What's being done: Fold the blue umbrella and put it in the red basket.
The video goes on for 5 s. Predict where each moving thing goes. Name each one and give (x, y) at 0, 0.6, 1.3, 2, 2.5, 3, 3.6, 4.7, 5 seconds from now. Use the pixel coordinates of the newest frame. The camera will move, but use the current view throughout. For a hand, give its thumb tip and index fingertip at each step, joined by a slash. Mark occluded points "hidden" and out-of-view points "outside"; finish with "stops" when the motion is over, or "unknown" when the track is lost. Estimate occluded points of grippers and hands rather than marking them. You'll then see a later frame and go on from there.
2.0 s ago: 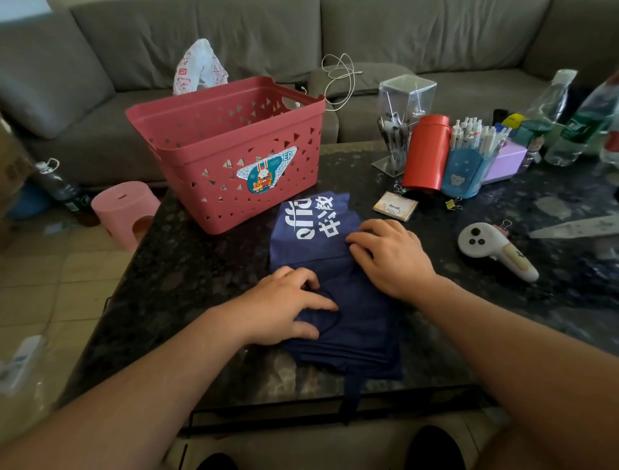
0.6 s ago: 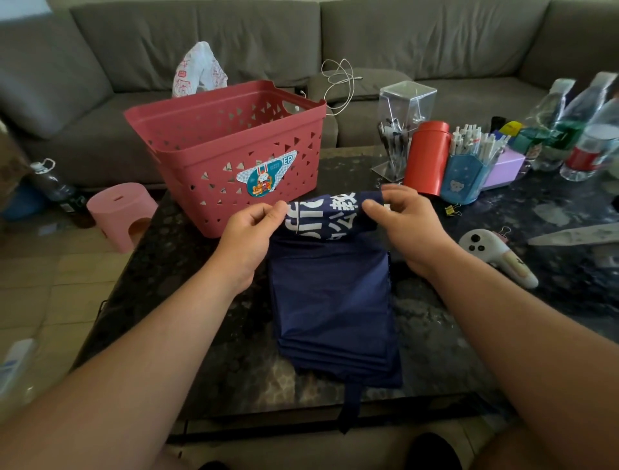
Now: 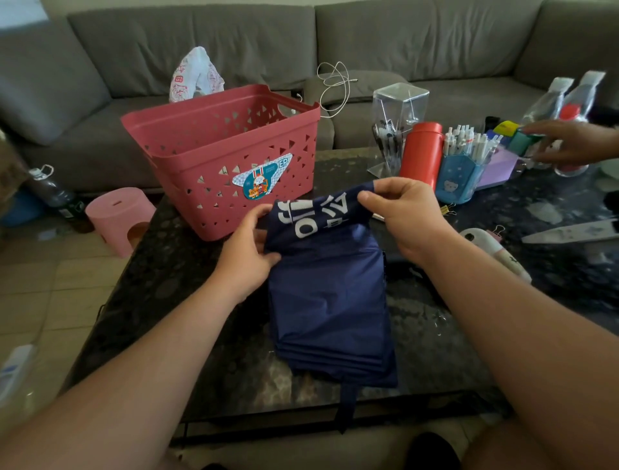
blue folding umbrella: (327, 273) (326, 275) (326, 279) (324, 279) (325, 283) stops
left hand: (278, 261)/(276, 204) (279, 264)/(272, 207) (268, 229)/(271, 218) (272, 228)/(275, 210) (270, 217)/(278, 219) (278, 274)/(283, 256) (290, 342)/(293, 334) (285, 340)/(282, 297) (274, 323)/(257, 300)
right hand: (360, 197)/(360, 192) (349, 209)/(349, 206) (361, 211)/(360, 226) (349, 211)/(351, 183) (342, 239)/(348, 179) (355, 272)/(355, 264) (369, 344)/(361, 346) (357, 330)/(341, 333) (349, 341)/(339, 342)

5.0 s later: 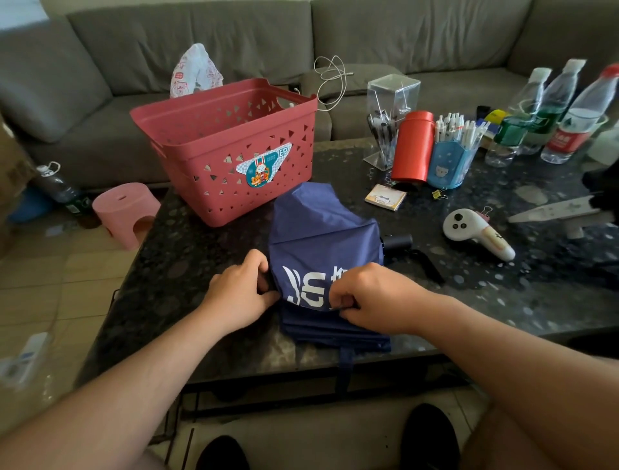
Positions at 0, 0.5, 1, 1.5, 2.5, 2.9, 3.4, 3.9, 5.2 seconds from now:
left hand: (278, 297)/(262, 276) (311, 302)/(323, 284) (317, 325)/(330, 286) (299, 314)/(304, 310) (312, 309)/(321, 295) (315, 325)/(331, 289) (279, 233)/(282, 224) (293, 200)/(295, 206) (272, 206)/(275, 197)
right hand: (347, 309)/(338, 309) (357, 317)/(327, 323) (335, 294)/(325, 270) (335, 301)/(328, 274) (345, 300)/(352, 309) (331, 289)/(336, 245) (328, 285)/(334, 241) (340, 275)/(344, 246) (362, 195)/(373, 197)

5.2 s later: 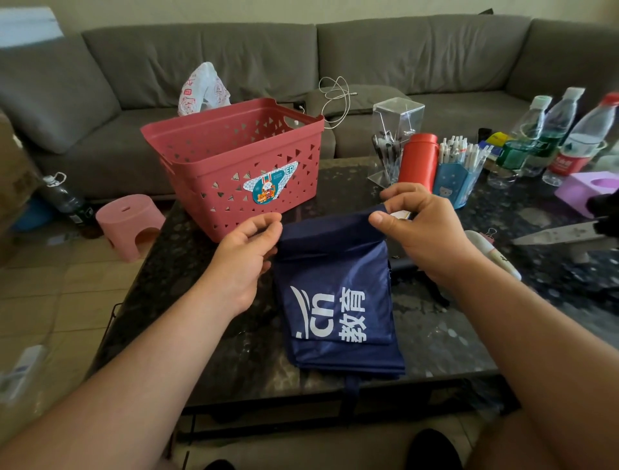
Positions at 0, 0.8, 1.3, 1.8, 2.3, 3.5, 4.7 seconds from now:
left hand: (279, 226)/(283, 217) (288, 252)/(290, 240) (299, 271)/(303, 258) (301, 328)/(308, 318) (308, 348)/(314, 345) (323, 303)/(328, 296) (330, 338)/(367, 327)
right hand: (370, 217)/(380, 220) (392, 251)/(400, 247) (383, 256)/(392, 233) (396, 329)/(392, 321) (339, 320)/(336, 306) (331, 321)/(337, 315) (340, 296)/(337, 248)

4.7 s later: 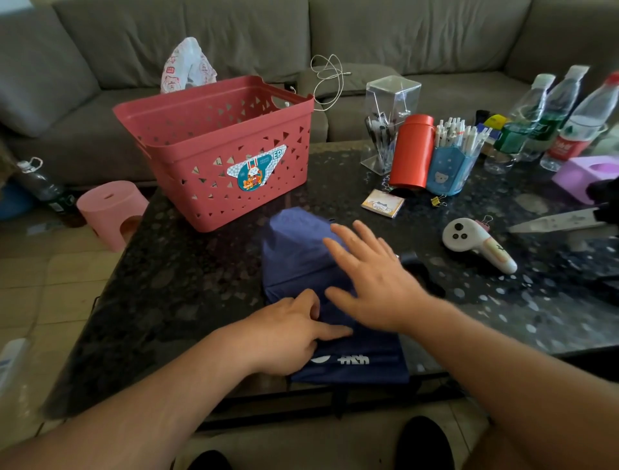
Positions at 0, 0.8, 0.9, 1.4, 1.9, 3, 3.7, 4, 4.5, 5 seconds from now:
blue folding umbrella: (329, 287) (325, 290) (325, 290) (327, 291) (328, 291) (328, 284) (334, 291) (333, 293) (336, 296) (336, 298)
left hand: (319, 333)/(357, 321) (285, 356)/(284, 355) (290, 337)/(275, 340) (312, 349)/(313, 330) (310, 361)/(315, 323) (260, 213)/(242, 199) (276, 255)/(278, 227) (282, 267)/(280, 235) (284, 277)/(282, 253) (279, 274)/(286, 257)
right hand: (329, 290)/(326, 238) (325, 332)/(324, 267) (329, 331)/(329, 267) (330, 334)/(323, 283) (333, 267)/(338, 226) (333, 277)/(343, 241) (350, 253)/(367, 219) (358, 236)/(357, 228) (383, 258)/(387, 250) (388, 258)/(394, 250)

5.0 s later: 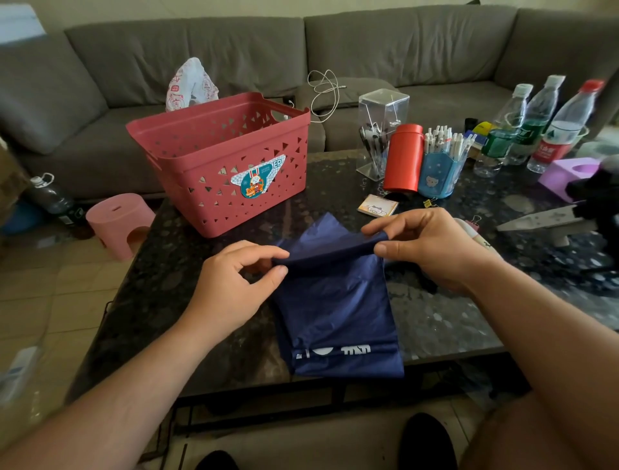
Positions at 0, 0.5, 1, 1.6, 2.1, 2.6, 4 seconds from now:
left hand: (281, 269)/(287, 253) (284, 270)/(287, 264) (300, 332)/(311, 329) (308, 348)/(315, 344) (270, 256)/(271, 249) (278, 229)/(266, 219) (271, 217)/(271, 209)
right hand: (379, 252)/(384, 245) (379, 254)/(397, 244) (382, 321)/(372, 318) (316, 318)/(318, 274) (317, 330)/(316, 273) (317, 330)/(316, 272) (328, 331)/(307, 320)

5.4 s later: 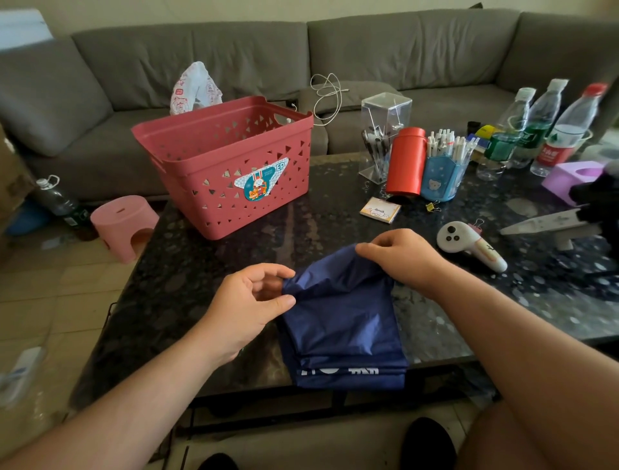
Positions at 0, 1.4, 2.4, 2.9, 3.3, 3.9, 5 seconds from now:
blue folding umbrella: (341, 310) (339, 309) (346, 324) (342, 324) (342, 322) (343, 325) (319, 318)
left hand: (292, 302)/(294, 276) (283, 268)/(284, 255) (308, 346)/(306, 339) (310, 353)/(313, 346) (328, 287)/(331, 263) (335, 324)/(319, 286) (300, 316)/(304, 285)
right hand: (357, 243)/(367, 261) (383, 247)/(391, 249) (330, 308)/(326, 263) (338, 328)/(330, 266) (338, 333)/(329, 264) (333, 316)/(327, 264) (332, 314)/(326, 289)

